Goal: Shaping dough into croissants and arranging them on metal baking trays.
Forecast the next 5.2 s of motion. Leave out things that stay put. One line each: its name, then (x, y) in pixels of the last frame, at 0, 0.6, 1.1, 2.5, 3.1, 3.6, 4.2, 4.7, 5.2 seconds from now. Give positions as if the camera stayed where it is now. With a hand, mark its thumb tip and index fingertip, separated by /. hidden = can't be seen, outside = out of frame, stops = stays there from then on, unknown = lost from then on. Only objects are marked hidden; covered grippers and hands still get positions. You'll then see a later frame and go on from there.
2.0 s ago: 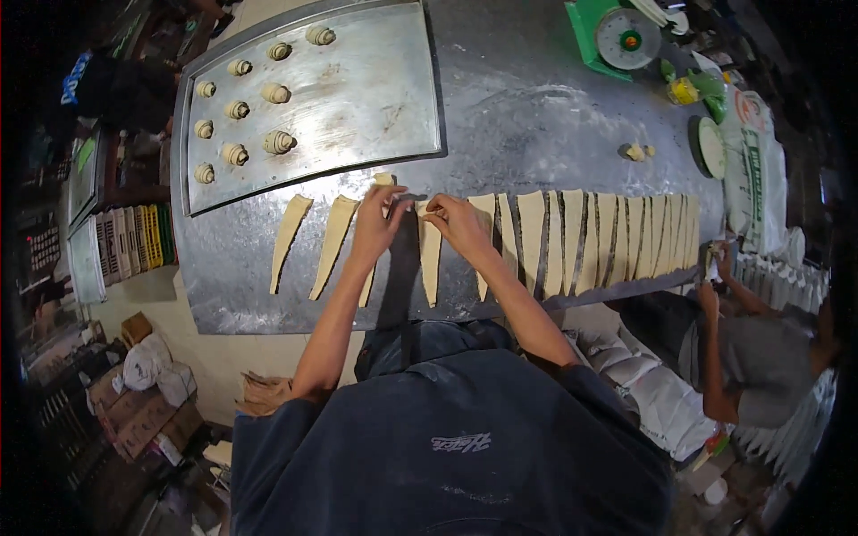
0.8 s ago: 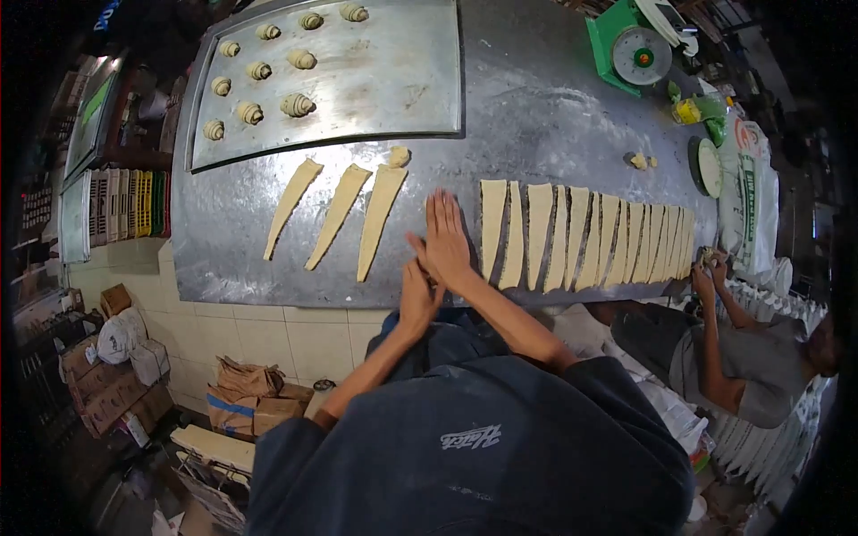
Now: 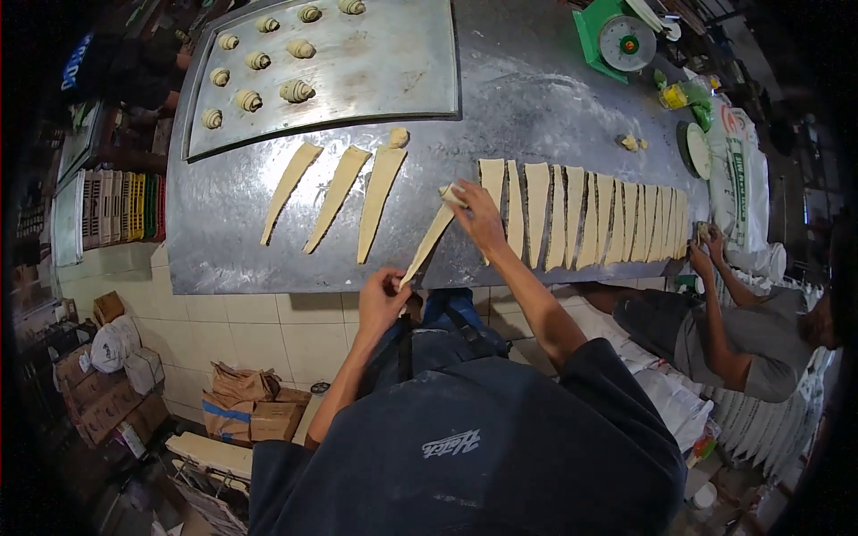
dough triangle rolled into a croissant: (437, 228) (410, 258) (411, 260) (401, 277) (370, 131) (363, 106) (355, 81) stops
dough triangle rolled into a croissant: (378, 196) (378, 196) (378, 196) (378, 196) (378, 196) (378, 196) (383, 182) stops
small dough scrap: (398, 137) (398, 137) (398, 137) (398, 137) (398, 137) (398, 137) (419, 127) (401, 243) (424, 206)
left hand: (407, 288)/(400, 275) (391, 300)/(388, 294) (397, 288)/(393, 286) (393, 292)/(384, 283) (351, 145)/(344, 140) (308, 149)/(301, 147) (367, 213)/(359, 207) (409, 245)/(404, 227) (407, 211)/(403, 210)
right hand: (457, 200)/(460, 182) (418, 258)/(422, 244) (417, 266)/(417, 252) (405, 291)/(402, 278) (368, 145)/(373, 125) (334, 94)/(337, 64) (414, 136)/(425, 132) (418, 254)/(417, 228) (463, 208)/(463, 203)

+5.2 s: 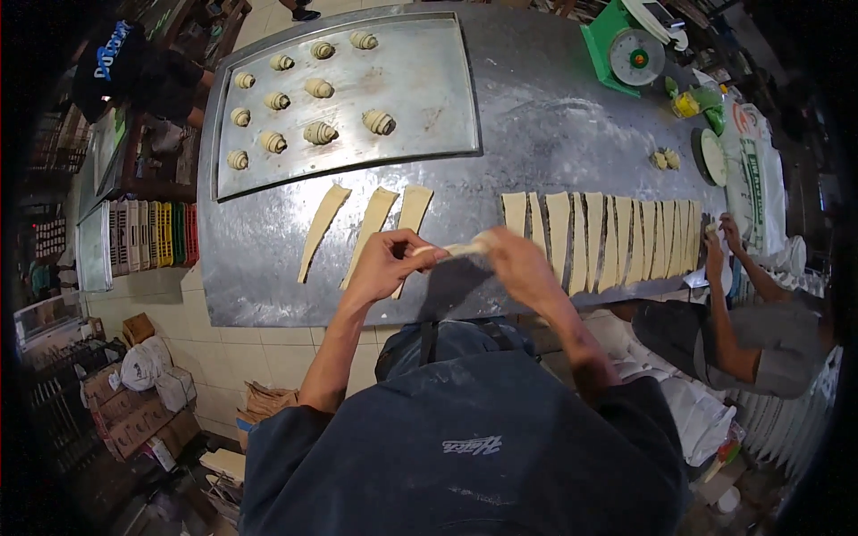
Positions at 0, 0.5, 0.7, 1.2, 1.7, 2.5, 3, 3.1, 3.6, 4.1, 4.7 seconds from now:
dough triangle rolled into a croissant: (412, 214) (412, 214) (416, 210) (407, 235) (408, 240) (400, 259) (398, 262) (396, 267) (391, 280) (387, 289) (388, 288)
small dough scrap: (453, 249) (504, 202) (497, 199) stops
left hand: (438, 256)/(434, 254) (487, 206)/(478, 196) (415, 210)/(410, 209) (409, 192)/(408, 187) (408, 225)/(411, 214) (400, 291)/(385, 286) (378, 312)/(374, 310) (373, 316)/(370, 315) (371, 321)/(368, 319) (373, 318)/(372, 317) (379, 314)/(378, 307)
right hand: (489, 249)/(489, 243) (506, 201)/(505, 187) (441, 202)/(446, 190) (427, 199)/(432, 195) (428, 223)/(426, 215) (390, 274)/(404, 235) (411, 248)/(413, 236) (403, 260)/(407, 253) (401, 282)/(405, 267) (391, 295)/(390, 282) (389, 300)/(388, 284)

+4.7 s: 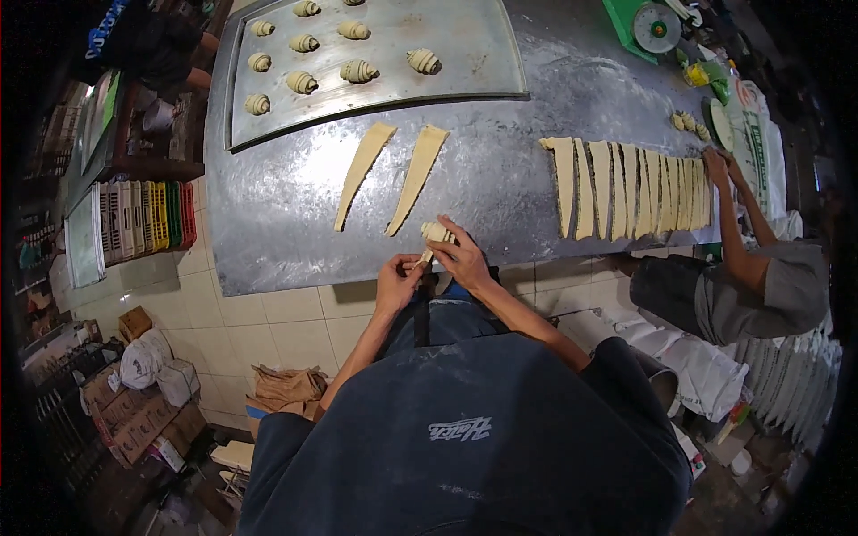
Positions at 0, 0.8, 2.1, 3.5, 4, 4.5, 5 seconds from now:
dough triangle rolled into a croissant: (436, 234) (435, 238) (485, 67) (481, 59) stops
dough triangle rolled into a croissant: (418, 173) (418, 173) (418, 173) (473, 172) (467, 181) (469, 180) (474, 173)
small dough scrap: (547, 142) (547, 142) hidden (543, 142) (490, 125) (490, 128) hidden
left hand: (423, 264)/(421, 258) (427, 263)/(421, 260) (469, 70)/(465, 66) (477, 221)/(463, 201) (474, 139)/(469, 134) (476, 135)/(474, 130) (460, 203)/(449, 201)
right hand: (437, 247)/(437, 229) (438, 255)/(435, 236) (486, 73)/(491, 54) (538, 142)/(545, 133) (489, 141)/(493, 136) (488, 187)/(498, 185) (460, 224)/(469, 236)

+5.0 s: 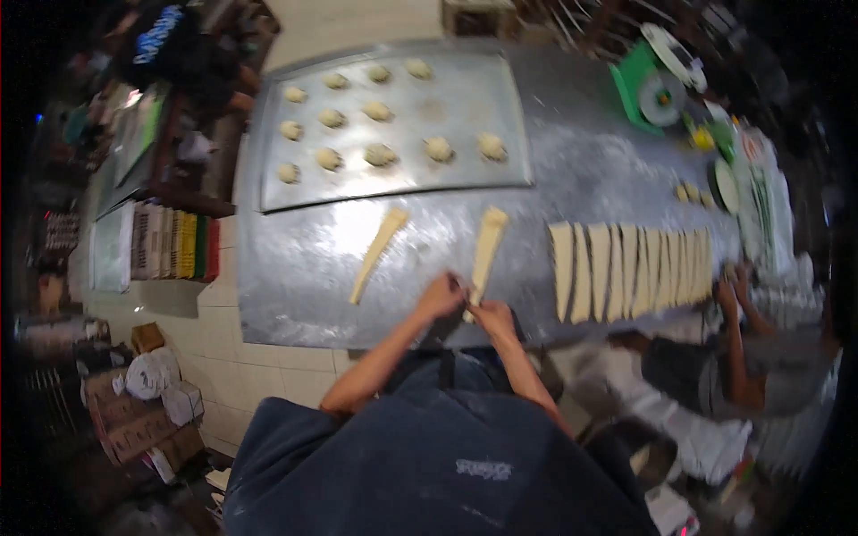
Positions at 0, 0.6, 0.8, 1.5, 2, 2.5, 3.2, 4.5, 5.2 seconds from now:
dough triangle rolled into a croissant: (485, 255) (482, 249) (488, 256) (490, 256) (489, 258) (489, 254) (481, 274) (444, 315) (447, 311)
left hand: (468, 285)/(459, 282) (475, 309)/(462, 309) (478, 318)/(461, 306) (487, 223)/(491, 215) (481, 255)/(491, 239) (475, 304)/(466, 287) (447, 327)/(438, 327) (423, 342)/(420, 336) (430, 331)/(423, 324)
right hand: (467, 304)/(475, 315) (484, 310)/(482, 309) (508, 236)/(509, 233) (500, 232)/(509, 218) (499, 247)/(499, 238) (458, 279)/(484, 246) (499, 262)/(499, 245) (446, 321)/(448, 309) (444, 321)/(446, 306)

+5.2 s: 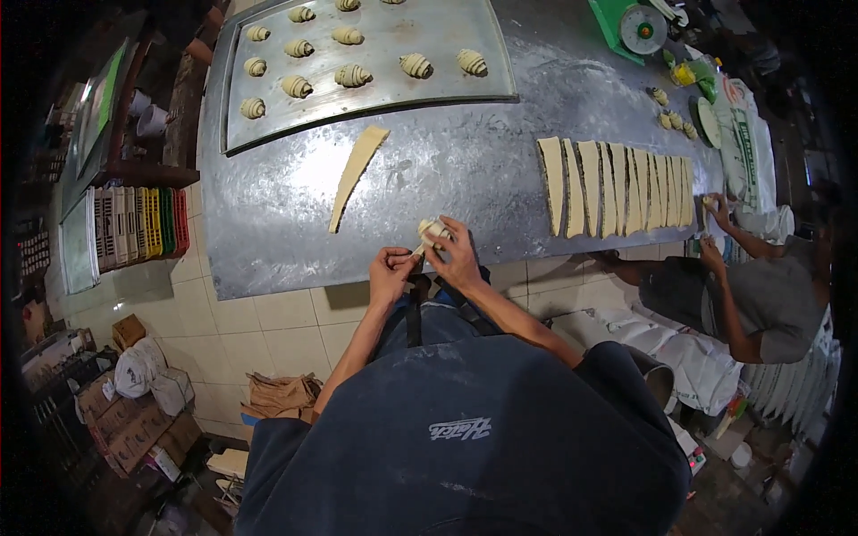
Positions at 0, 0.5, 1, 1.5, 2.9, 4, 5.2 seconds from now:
dough triangle rolled into a croissant: (432, 233) (427, 249) (423, 156) (403, 32) stops
long flat dough triangle: (355, 172) (355, 172) (355, 172) (355, 172) (511, 130) (515, 151) (515, 151)
left hand: (415, 258)/(406, 253) (411, 265)/(405, 259) (405, 162)/(405, 157) (373, 47)/(361, 49) (518, 155)/(492, 131) (493, 223)/(475, 193) (448, 209)/(431, 205)
right hand: (430, 244)/(431, 228) (425, 261)/(424, 244) (424, 161)/(429, 142) (397, 35)/(401, 20) (575, 172)/(577, 170) (623, 125)/(631, 116) (568, 60)/(579, 48)

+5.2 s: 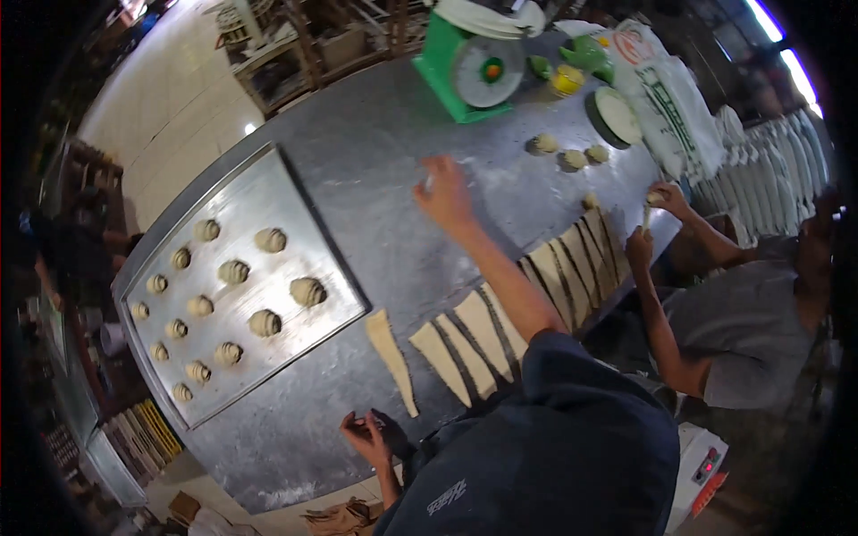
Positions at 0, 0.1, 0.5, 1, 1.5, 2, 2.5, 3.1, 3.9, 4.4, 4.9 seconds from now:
dough triangle rolled into a croissant: (307, 291) (307, 291) (307, 291) (307, 291) (306, 298) (307, 322) (307, 322) (307, 322) (307, 322) hidden hidden
rolled raw croissant: (543, 143) (543, 143) (486, 149) (257, 192) (255, 205) (255, 205) (255, 205) (255, 205) (255, 205) hidden hidden
metal baking tray of croissants: (228, 288) (228, 288) (228, 288) (228, 288) (228, 288) (225, 283) (235, 289) (155, 246) stops
left hand: (369, 416)/(355, 414) (367, 415)/(353, 412) (364, 415)/(350, 413) (377, 413)/(364, 412) (370, 408)/(357, 406) (254, 357)/(245, 370) (290, 398)/(281, 406) (402, 375)/(388, 370) (375, 438)/(353, 438) (305, 501)/(300, 500) (323, 522)/(325, 519)
right hand: (419, 186)/(425, 161) (496, 164)/(504, 140) (476, 161)/(475, 139) (257, 202)/(251, 178) (310, 307)/(297, 279) (344, 226)/(353, 209) (358, 259)/(363, 246) (454, 317)/(457, 298) (415, 341)/(414, 323) (311, 429)/(307, 418) (171, 477)/(173, 472)

